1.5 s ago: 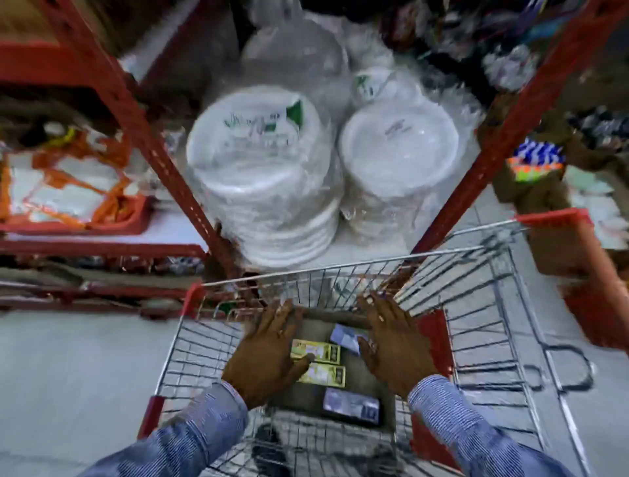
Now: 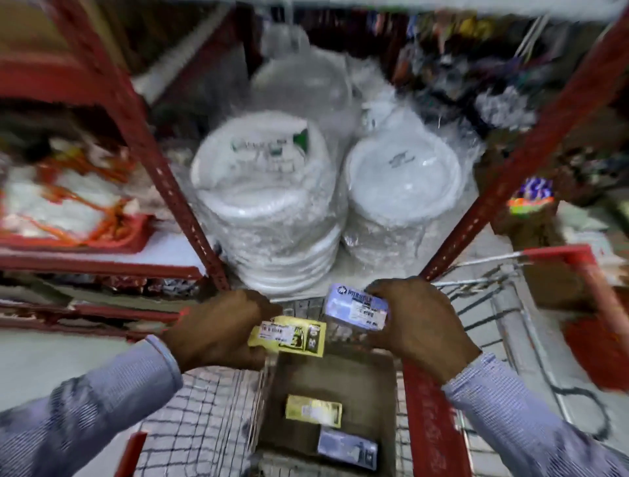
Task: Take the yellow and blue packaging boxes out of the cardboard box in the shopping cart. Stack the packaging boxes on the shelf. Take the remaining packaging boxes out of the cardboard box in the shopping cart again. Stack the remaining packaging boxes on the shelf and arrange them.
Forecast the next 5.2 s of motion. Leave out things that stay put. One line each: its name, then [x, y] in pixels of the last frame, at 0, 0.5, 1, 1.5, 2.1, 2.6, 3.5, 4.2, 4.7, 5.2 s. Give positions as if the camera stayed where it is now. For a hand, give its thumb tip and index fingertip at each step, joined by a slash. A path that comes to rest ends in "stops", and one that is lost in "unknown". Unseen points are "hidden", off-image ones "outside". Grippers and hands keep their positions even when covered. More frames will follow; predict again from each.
yellow packaging box: [288, 335] [232, 88] outside outside outside outside stops
blue packaging box: [355, 307] hidden outside outside outside outside stops
yellow packaging box: [313, 411] [313, 411] [313, 411] [313, 411] [313, 411] [313, 411] [313, 411] [327, 393] [312, 332] outside
blue packaging box: [347, 448] [347, 448] [347, 448] [347, 448] [347, 448] [347, 448] [347, 448] [340, 433] [360, 352] outside
left hand: [275, 355]/[279, 326] [173, 168]/[215, 68] outside outside outside outside [305, 424]/[311, 385] [313, 414]/[316, 392] [310, 344]/[297, 316] [190, 57]/outside
right hand: [363, 337]/[370, 308] [613, 26]/outside outside outside outside outside [352, 440]/[355, 413] [354, 448]/[354, 430] [371, 368]/[381, 351] [541, 91]/[574, 12]

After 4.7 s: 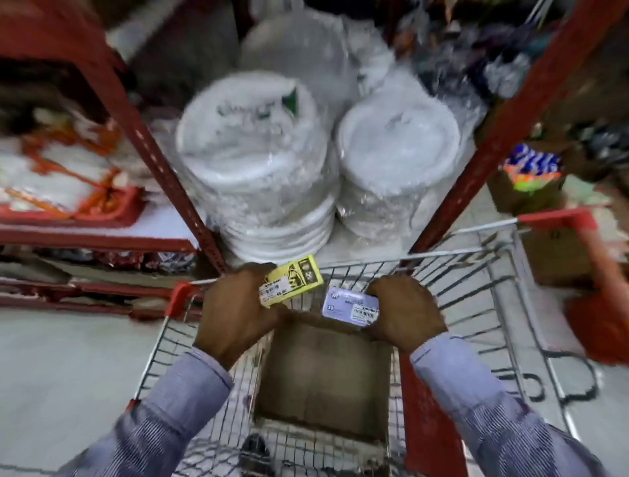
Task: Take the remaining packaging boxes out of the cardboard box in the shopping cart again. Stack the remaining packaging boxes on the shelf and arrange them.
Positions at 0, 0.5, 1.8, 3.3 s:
left hand: [297, 299]/[284, 271] outside unknown
right hand: [363, 323]/[373, 307] outside unknown

